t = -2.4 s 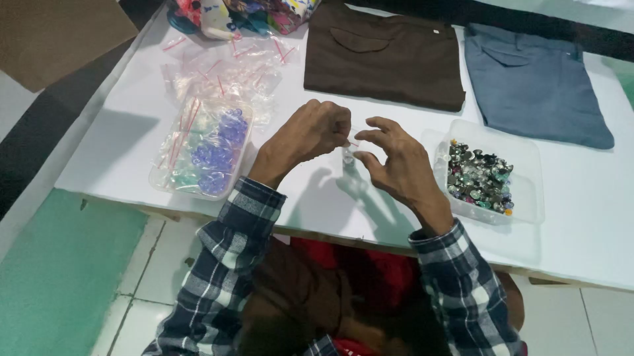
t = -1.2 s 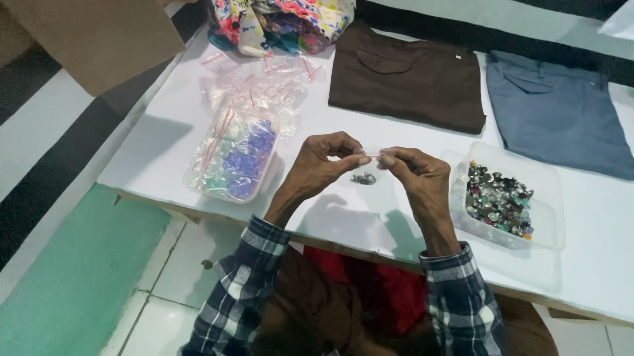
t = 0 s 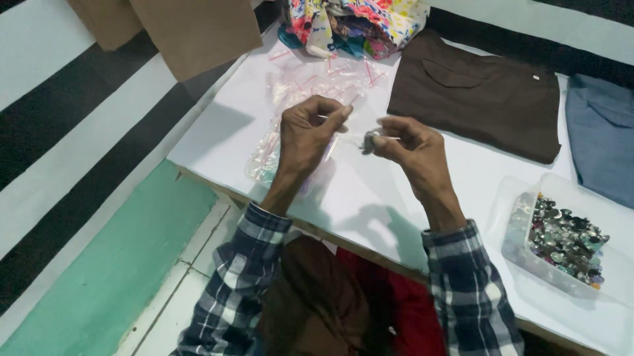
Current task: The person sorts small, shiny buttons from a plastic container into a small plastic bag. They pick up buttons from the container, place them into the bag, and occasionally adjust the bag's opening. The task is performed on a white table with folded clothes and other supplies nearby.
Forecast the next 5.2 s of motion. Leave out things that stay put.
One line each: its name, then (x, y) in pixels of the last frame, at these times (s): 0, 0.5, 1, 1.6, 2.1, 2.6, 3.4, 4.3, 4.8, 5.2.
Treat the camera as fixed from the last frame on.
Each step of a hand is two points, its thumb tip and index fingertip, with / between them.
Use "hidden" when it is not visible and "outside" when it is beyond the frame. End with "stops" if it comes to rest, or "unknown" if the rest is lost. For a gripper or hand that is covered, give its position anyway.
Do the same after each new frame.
small clear zip bag of dark buttons: (363, 139) (307, 122) (301, 125) (299, 125) (300, 129) (300, 126) hidden (314, 127) stops
left hand: (352, 109)/(348, 110) (288, 113)/(281, 94) (287, 116)/(292, 109) (287, 122)/(292, 111) (289, 125)/(293, 116) (290, 123)/(296, 115) (372, 95)/(373, 92) (523, 229)/(551, 217) (525, 231)/(540, 228) (524, 246)/(534, 246)
right hand: (375, 141)/(381, 122) (333, 117)/(341, 103) (309, 145)/(306, 123) (311, 145)/(307, 125) (309, 147)/(305, 130) (310, 147)/(306, 128) (442, 165)/(444, 150) (550, 238)/(552, 238) (575, 242)/(563, 232) (568, 259)/(555, 247)

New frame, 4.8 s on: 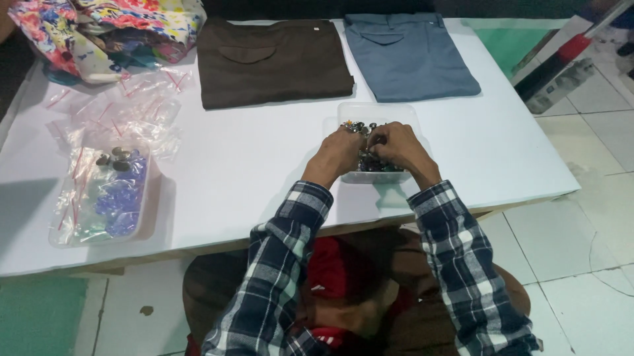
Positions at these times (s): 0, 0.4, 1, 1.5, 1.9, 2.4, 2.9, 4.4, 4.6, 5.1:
left hand: (352, 156)/(361, 149) (352, 169)/(360, 165) (347, 176)/(358, 171) (347, 174)/(357, 168) (346, 171)/(361, 158) (377, 168)/(376, 155) (370, 156)/(370, 145) (280, 162)/(280, 152) (279, 166)/(278, 149) (274, 167)/(263, 143)
right hand: (374, 149)/(367, 145) (374, 164)/(366, 159) (376, 155)/(370, 154) (369, 168)/(363, 159) (379, 153)/(371, 148) (380, 152)/(372, 148) (378, 170)/(370, 169) (285, 162)/(284, 154) (285, 163)/(282, 146) (288, 161)/(285, 143)

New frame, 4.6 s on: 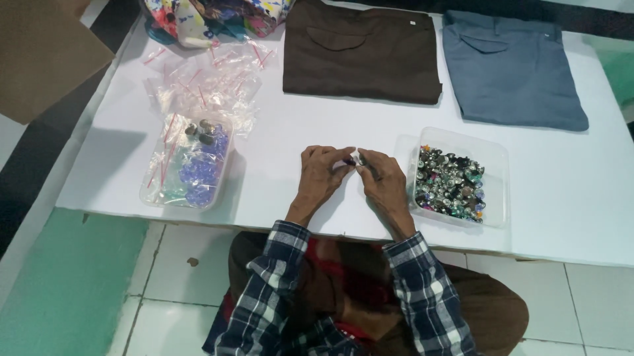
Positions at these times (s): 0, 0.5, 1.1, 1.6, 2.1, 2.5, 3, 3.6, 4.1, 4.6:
left hand: (349, 168)/(354, 151) (345, 168)/(339, 142) (351, 169)/(356, 147) (358, 165)/(358, 154) (422, 180)/(442, 174) (424, 181)/(430, 187) (423, 179)/(436, 174) (430, 167)/(454, 166) (425, 165)/(444, 158) (457, 174)/(466, 168)
right hand: (358, 168)/(358, 150) (361, 166)/(362, 147) (362, 164)/(360, 147) (420, 199)/(416, 192) (447, 197)/(443, 186) (472, 189)/(460, 181) (478, 190)/(470, 186) (478, 180)/(467, 174) (445, 183)/(440, 172) (461, 173)/(458, 169)

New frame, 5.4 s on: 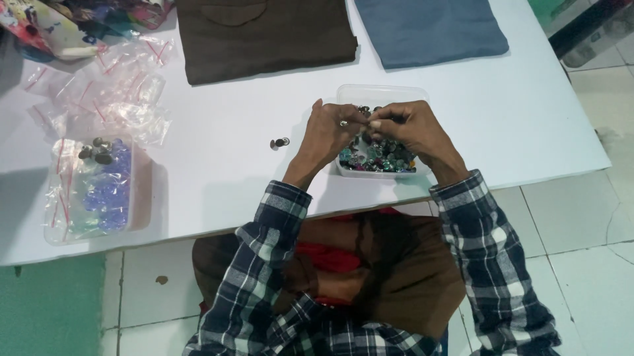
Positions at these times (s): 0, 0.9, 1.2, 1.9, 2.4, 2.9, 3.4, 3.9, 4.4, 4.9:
bunch of dark round buttons: (363, 122) hidden hidden (333, 127) (269, 170) (279, 151) stops
left hand: (363, 127)/(369, 121) (356, 118)/(370, 109) (357, 117)/(368, 109) (331, 134)/(329, 118) (259, 179)/(254, 169) (268, 156)/(268, 143) (267, 153)/(265, 134) (262, 160)/(257, 140) (267, 152)/(261, 137) (347, 119)/(363, 111)
right hand: (370, 127)/(368, 120) (376, 144)/(368, 134) (373, 148)/(366, 138) (337, 131)/(335, 104) (279, 172)/(279, 157) (280, 157)/(283, 135) (280, 148)/(278, 132) (285, 151)/(289, 137) (281, 157)/(277, 145) (361, 142)/(351, 135)

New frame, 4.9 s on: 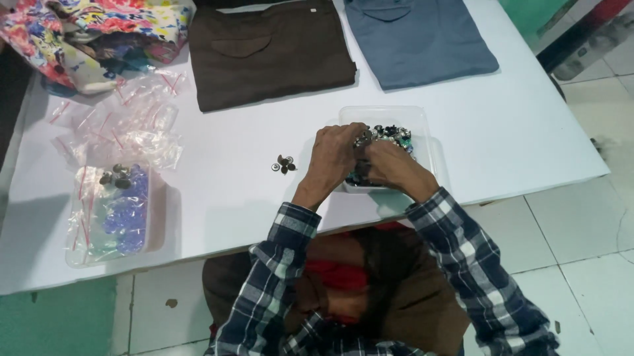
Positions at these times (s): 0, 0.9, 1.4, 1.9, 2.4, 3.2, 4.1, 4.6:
left hand: (352, 140)/(367, 132) (371, 151)/(372, 144) (368, 153)/(371, 145) (366, 156)/(368, 150) (366, 153)/(376, 146) (372, 152)/(375, 144) (382, 149)/(378, 138) (379, 150)/(374, 137)
right hand: (366, 161)/(355, 155) (377, 150)/(376, 140) (377, 162)/(368, 155) (387, 144)/(383, 136) (393, 155)/(382, 151) (397, 158)/(392, 152) (384, 146)/(377, 138) (385, 150)/(384, 133)

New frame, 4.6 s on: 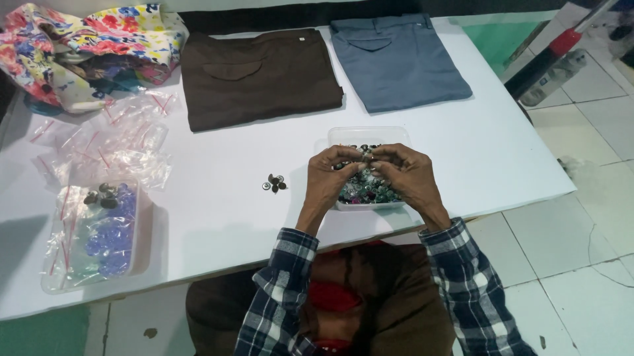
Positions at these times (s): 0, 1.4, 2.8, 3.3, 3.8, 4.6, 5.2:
bunch of dark round buttons: (367, 157) (279, 197) (279, 189) stops
left hand: (366, 167)/(362, 155) (272, 206)/(264, 195) (264, 199)/(258, 181) (266, 200)/(259, 183) (329, 185)/(331, 177) (343, 185)/(353, 185) (347, 180)/(355, 176)
right hand: (373, 167)/(371, 151) (276, 206)/(275, 188) (284, 196)/(281, 183) (282, 195)/(281, 182) (350, 180)/(349, 176) (382, 170)/(374, 166) (370, 186)/(370, 179)

